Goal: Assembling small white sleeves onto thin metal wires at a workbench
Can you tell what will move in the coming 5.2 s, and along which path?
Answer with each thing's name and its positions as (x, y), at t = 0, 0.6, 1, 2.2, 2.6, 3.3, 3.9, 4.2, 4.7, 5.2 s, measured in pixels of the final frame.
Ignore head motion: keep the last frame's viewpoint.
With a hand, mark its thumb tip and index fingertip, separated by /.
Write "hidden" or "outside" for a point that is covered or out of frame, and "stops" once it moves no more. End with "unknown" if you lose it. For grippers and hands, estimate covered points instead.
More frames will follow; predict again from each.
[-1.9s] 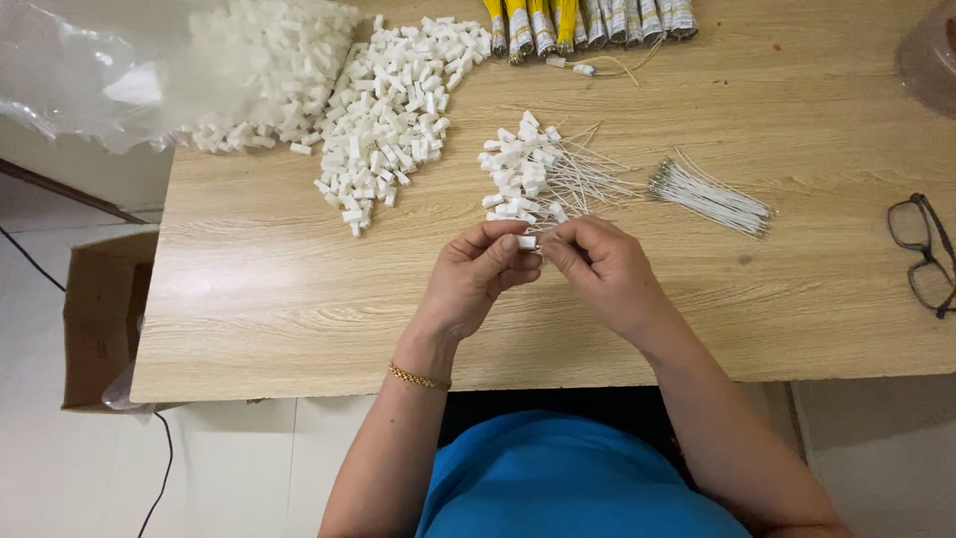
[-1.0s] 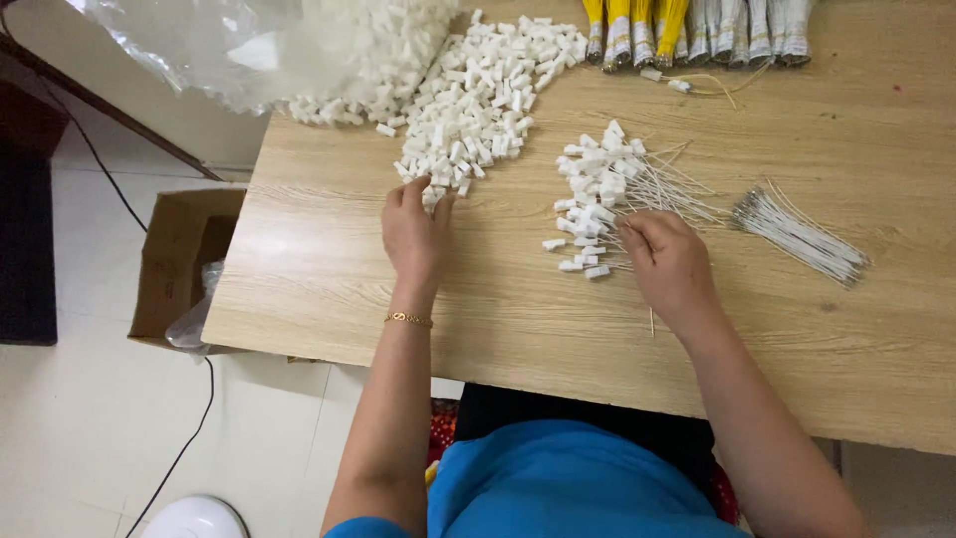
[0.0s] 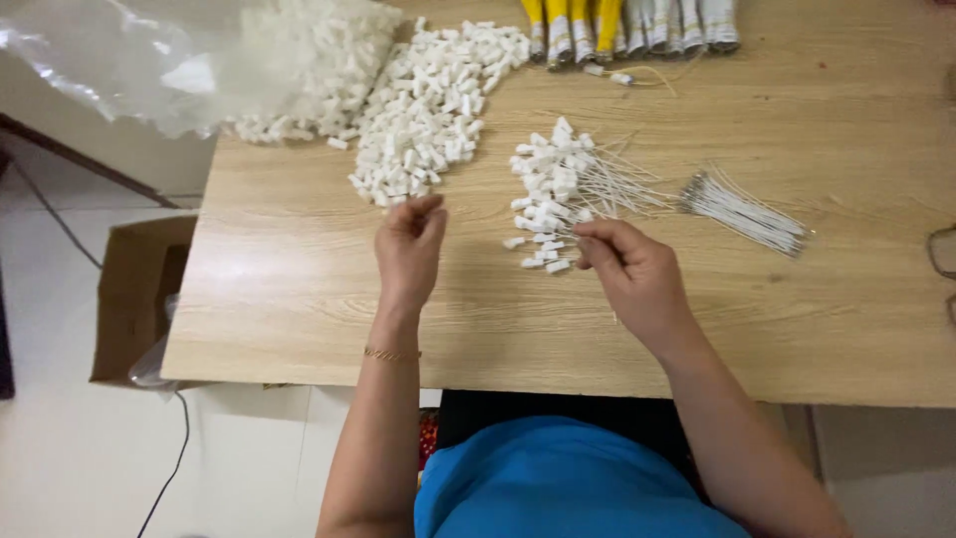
bunch of thin white wires: hidden hidden hidden hidden hidden hidden (773, 186) (810, 189) (943, 112) (758, 183)
left hand: (445, 213)/(440, 195) (568, 257)/(574, 236) (532, 232)/(532, 229) (552, 237)/(547, 235) (563, 211)/(551, 198) (609, 236)/(601, 185) (743, 294)/(768, 228) (788, 298)/(798, 219) (794, 286)/(798, 213) (648, 204)/(656, 166)
right hand: (586, 241)/(576, 230) (578, 239)/(570, 242) (574, 249)/(574, 253) (580, 248)/(581, 246) (625, 210)/(624, 206) (751, 200)/(764, 188) (777, 194)/(785, 198) (816, 180)/(808, 180) outside/(924, 123) (630, 241)/(624, 244)

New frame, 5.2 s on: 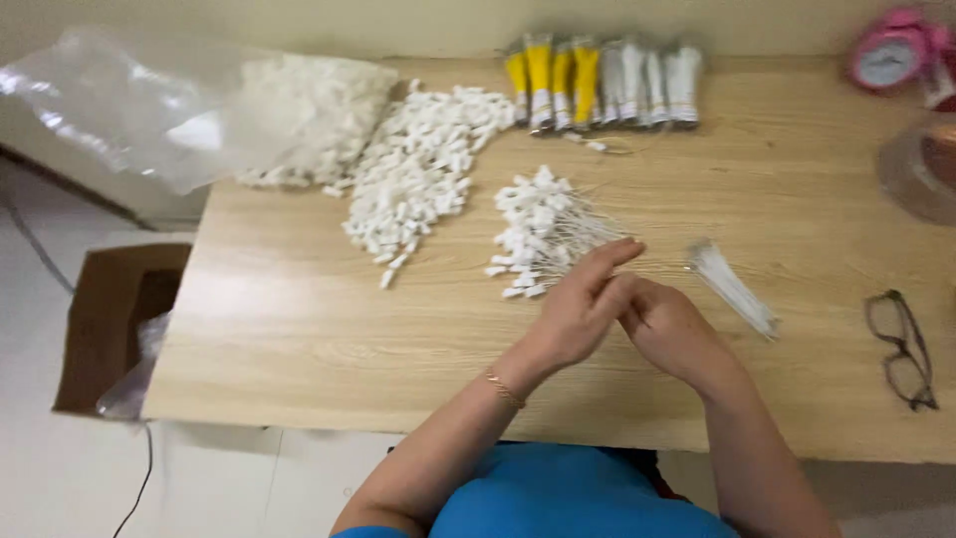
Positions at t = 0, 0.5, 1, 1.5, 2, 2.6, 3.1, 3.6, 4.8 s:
bunch of thin white wires: (730, 264) (593, 305) (592, 286) (576, 291) (578, 343) (592, 293) (594, 296) (592, 299) (578, 305)
small white sleeve: hidden hidden (431, 278) hidden hidden (549, 284) (540, 290) (538, 292) (543, 297)
left hand: (632, 280)/(640, 245) (402, 274)/(380, 255) (432, 286)/(426, 276) (552, 298)/(554, 294) (552, 341)/(554, 347) (536, 288)/(547, 280) (524, 277)/(532, 271) (538, 296)/(541, 274) (533, 288)/(536, 284)
right hand: (615, 307)/(610, 308) (578, 298)/(579, 312) (579, 280)/(580, 301) (565, 291)/(572, 295) (564, 352)/(564, 354) (563, 291)/(567, 288) (565, 292)/(565, 287) (570, 299)/(574, 293) (562, 311)/(568, 302)

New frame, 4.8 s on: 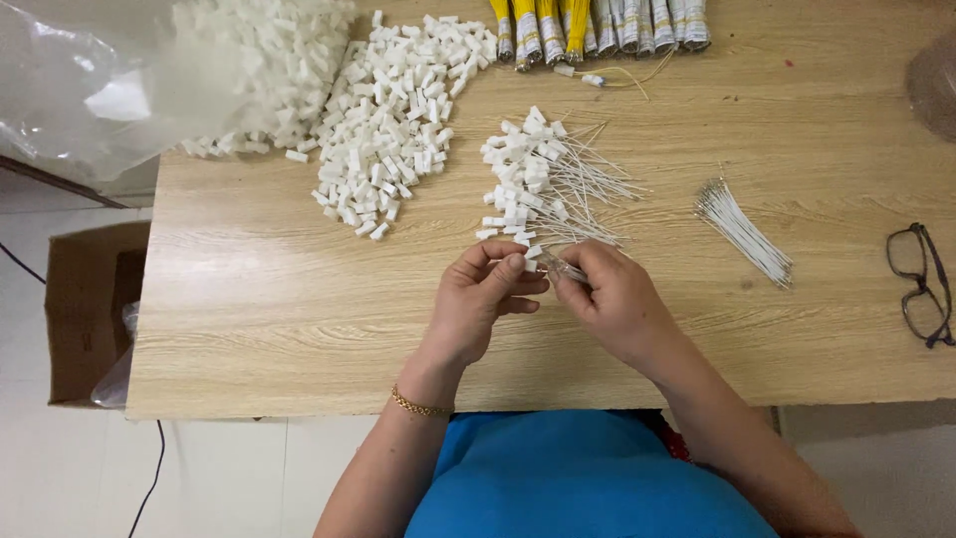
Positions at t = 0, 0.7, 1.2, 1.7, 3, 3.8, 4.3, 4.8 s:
bunch of thin white wires: (569, 271) (572, 260) (566, 269) (554, 260) (579, 263) (586, 247) (585, 256) (578, 256)
left hand: (518, 256)/(521, 251) (515, 253)/(519, 246) (523, 254)/(526, 249) (523, 244)/(525, 238) (390, 237)/(385, 234) (537, 254)/(540, 254) (526, 258)/(529, 230) (529, 270)/(532, 244)
right hand: (552, 279)/(558, 268) (549, 269)/(557, 261) (552, 277)/(560, 267) (545, 268)/(550, 256) (546, 256)/(551, 259) (566, 249)/(568, 250) (556, 259)/(559, 253) (561, 264)/(569, 257)

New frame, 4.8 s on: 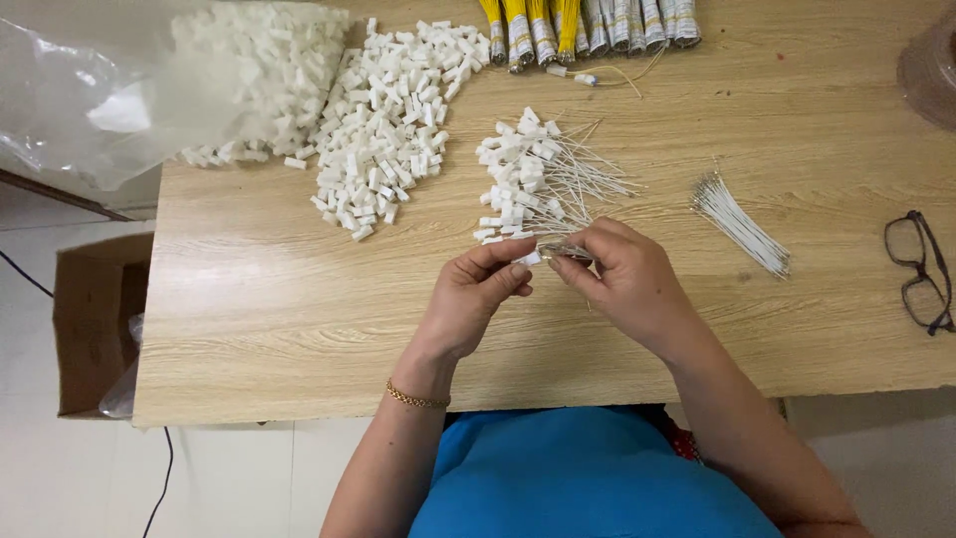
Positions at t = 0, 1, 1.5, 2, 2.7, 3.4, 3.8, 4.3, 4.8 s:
bunch of thin white wires: (572, 253) (568, 252) (570, 254) (561, 261) (606, 209) (609, 206) (641, 195) (679, 193) (614, 231)
left hand: (525, 268)/(527, 243) (518, 256)/(523, 240) (516, 257)/(523, 242) (522, 260)/(526, 243) (417, 242)/(393, 218) (534, 255)/(536, 246) (544, 241)/(552, 232) (558, 236)/(558, 241) (542, 236)/(552, 213)
right hand: (555, 260)/(563, 254) (556, 256)/(563, 263) (556, 263)/(563, 258) (546, 269)/(553, 263) (587, 204)/(578, 206) (589, 205)/(583, 205) (627, 187)/(615, 188) (660, 182)/(645, 187) (588, 235)/(596, 241)

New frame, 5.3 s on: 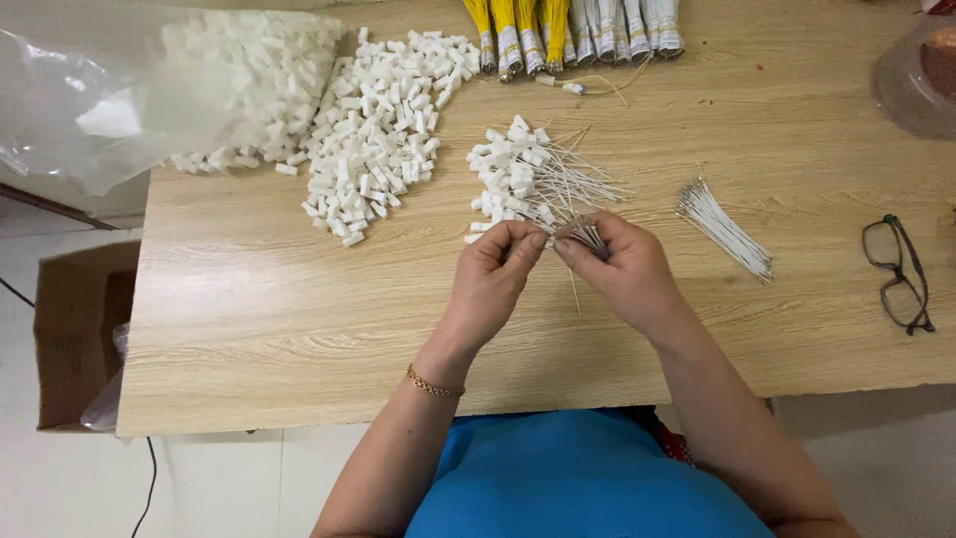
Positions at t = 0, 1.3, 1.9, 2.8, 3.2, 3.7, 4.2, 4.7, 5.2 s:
bunch of thin white wires: (589, 239) (577, 249) (566, 246) (592, 195) (582, 214) (576, 215) (579, 217) (567, 225) (562, 230)
left hand: (540, 237)/(545, 237) (516, 230)/(520, 229) (523, 229)/(524, 236) (348, 210)/(349, 199) (365, 206)/(354, 195) (361, 209)/(356, 193) (517, 238)/(505, 207) stops
right hand: (560, 246)/(562, 233) (553, 249)/(561, 240) (553, 249)/(555, 239) (584, 202)/(585, 181) (568, 215)/(565, 229) (559, 221)/(556, 222) (550, 227)/(551, 219) stops

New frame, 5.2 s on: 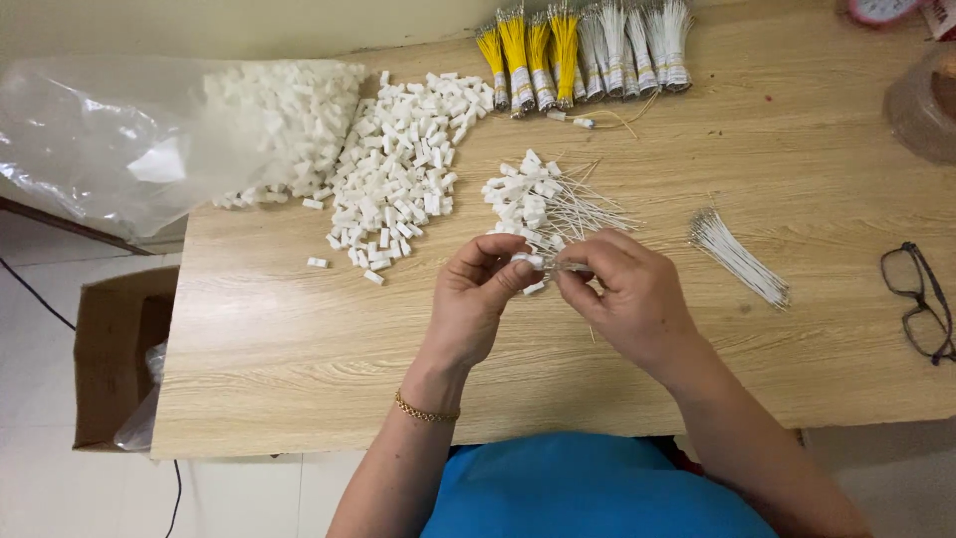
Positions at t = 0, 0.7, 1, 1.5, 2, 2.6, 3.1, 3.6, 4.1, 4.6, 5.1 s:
bunch of thin white wires: (571, 266) (572, 266) (565, 266) (645, 204) (562, 255) (563, 268) (569, 261) (578, 261) (583, 262) (563, 263) (556, 263)
left hand: (530, 266)/(521, 243) (525, 268)/(518, 252) (541, 269)/(534, 256) (513, 266)/(505, 250) (359, 274)/(356, 276) (526, 263)/(523, 249) (528, 264)/(529, 258) (533, 261)/(535, 261) (521, 261)/(518, 248) (528, 265)/(521, 251) (532, 265)/(523, 254)
right hand: (554, 266)/(555, 261) (558, 274)/(561, 268) (558, 274)/(557, 267) (627, 207)/(614, 209) (553, 258)/(547, 255) (557, 270)/(549, 276) (558, 262)/(553, 277) (551, 268)/(555, 258) (561, 263)/(562, 270) (545, 270)/(549, 270) (549, 269)/(551, 268)

